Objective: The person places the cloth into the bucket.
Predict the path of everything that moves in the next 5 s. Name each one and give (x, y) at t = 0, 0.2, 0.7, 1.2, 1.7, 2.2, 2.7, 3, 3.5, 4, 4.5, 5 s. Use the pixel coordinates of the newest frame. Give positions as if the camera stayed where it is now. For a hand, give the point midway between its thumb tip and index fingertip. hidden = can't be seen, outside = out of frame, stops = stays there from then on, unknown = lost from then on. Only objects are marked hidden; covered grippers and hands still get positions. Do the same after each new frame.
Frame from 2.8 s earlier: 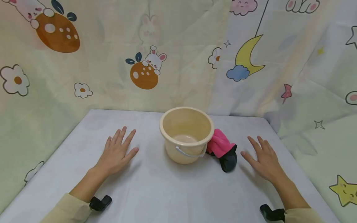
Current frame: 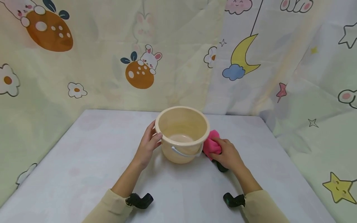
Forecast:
pink and black cloth: (213, 146) (213, 147) (218, 144) (223, 138) (226, 134) (230, 128) (233, 123) (235, 121) (235, 117) (232, 113) (227, 111) (217, 113)
right hand: (213, 147) (215, 147) (222, 144) (227, 137) (231, 133) (235, 128) (240, 123) (242, 121) (243, 116) (241, 112) (234, 111) (222, 113)

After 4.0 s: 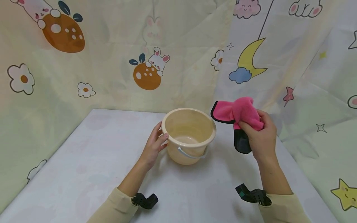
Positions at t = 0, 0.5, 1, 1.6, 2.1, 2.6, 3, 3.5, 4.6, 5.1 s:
pink and black cloth: (239, 115) (234, 114) (224, 115) (206, 121) (201, 122) (198, 119) (193, 120) (186, 120) (181, 119) (180, 122)
right hand: (248, 115) (241, 113) (229, 115) (213, 121) (207, 122) (204, 118) (197, 118) (189, 118) (183, 118) (183, 122)

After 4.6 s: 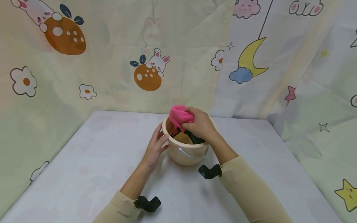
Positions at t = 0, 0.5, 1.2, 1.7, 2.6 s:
pink and black cloth: (181, 120) (181, 123) (180, 125) (185, 137) (185, 137)

